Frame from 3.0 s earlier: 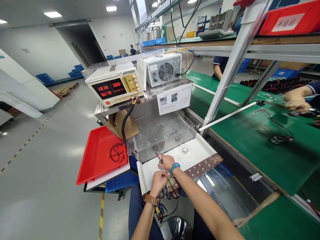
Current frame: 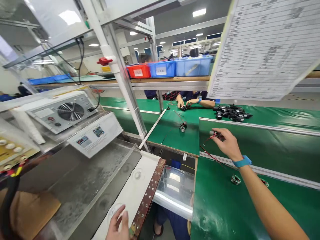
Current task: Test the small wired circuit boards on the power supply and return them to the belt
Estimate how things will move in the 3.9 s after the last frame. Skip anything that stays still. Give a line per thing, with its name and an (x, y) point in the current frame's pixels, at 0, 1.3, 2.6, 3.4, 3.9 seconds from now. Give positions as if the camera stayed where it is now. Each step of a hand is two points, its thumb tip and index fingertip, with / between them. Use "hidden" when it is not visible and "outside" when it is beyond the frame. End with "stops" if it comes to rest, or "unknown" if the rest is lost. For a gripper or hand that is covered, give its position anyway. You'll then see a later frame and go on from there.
small round wired circuit board: (218, 135) (107, 226) (109, 220) (109, 221) (109, 222)
right hand: (212, 137)/(211, 131) (110, 231)/(113, 216) (113, 225)/(114, 215) (113, 225)/(113, 216) (113, 225)/(112, 218)

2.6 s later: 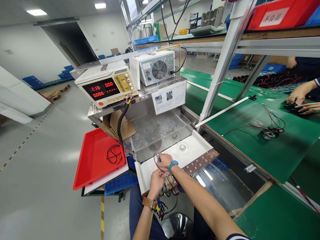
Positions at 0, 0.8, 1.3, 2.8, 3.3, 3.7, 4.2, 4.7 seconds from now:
small round wired circuit board: outside outside outside outside outside (225, 166) (223, 186) (220, 179)
right hand: (158, 163)/(159, 157) (158, 163)/(159, 158) (158, 163)/(158, 158) (292, 178)/(294, 173) (319, 224)/outside (237, 175)/(235, 176) (222, 158)/(220, 161) (241, 158)/(234, 156)

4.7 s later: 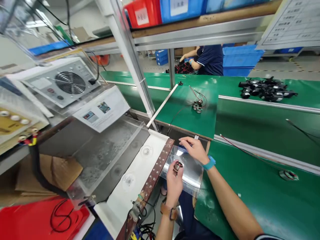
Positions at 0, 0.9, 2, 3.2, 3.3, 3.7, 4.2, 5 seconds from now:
small round wired circuit board: (178, 167) (121, 195) (122, 188) (125, 182) (125, 182) (125, 183) (124, 185) hidden
left hand: (182, 167)/(179, 160) outside/(141, 239) outside (134, 191)/(136, 196) stops
right hand: (182, 140)/(179, 140) (124, 201)/(120, 192) (126, 190)/(126, 182) (126, 187)/(126, 180) (126, 187)/(125, 180) (126, 187)/(125, 181) (126, 188)/(125, 183) unknown

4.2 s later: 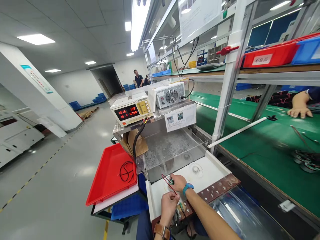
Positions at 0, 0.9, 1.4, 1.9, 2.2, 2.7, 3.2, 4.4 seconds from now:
small round wired circuit board: hidden outside outside outside (225, 212) (169, 180) (170, 181) (172, 180)

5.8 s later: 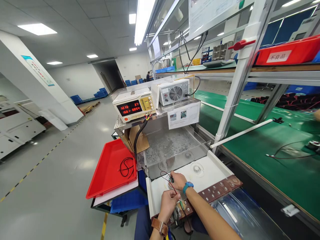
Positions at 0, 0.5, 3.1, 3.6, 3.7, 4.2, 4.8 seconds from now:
small round wired circuit board: hidden hidden (202, 189) (187, 174) (186, 172) (173, 175) (171, 178)
right hand: (170, 182)/(171, 177) (171, 182)/(171, 176) (196, 193)/(197, 180) (186, 178)/(184, 169) (187, 177)/(183, 168) (172, 179)/(173, 176) (169, 183)/(171, 177)

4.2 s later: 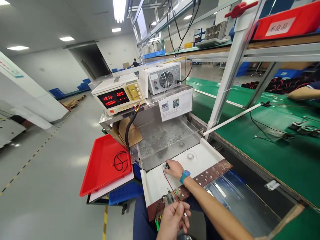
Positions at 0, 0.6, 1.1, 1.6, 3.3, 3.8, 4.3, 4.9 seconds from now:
small round wired circuit board: (166, 166) (165, 169) (165, 169) (165, 168) (291, 137) stops
small round wired circuit board: hidden hidden hidden hidden outside outside outside (168, 170)
left hand: (183, 203)/(189, 208) (167, 180)/(166, 179) (175, 182)/(174, 180) (176, 183)/(175, 182) unknown
right hand: (165, 169)/(167, 166) (163, 173)/(165, 167) (165, 173)/(166, 167) (165, 172)/(166, 167) (257, 144)/(260, 147) outside outside (165, 174)/(167, 169)

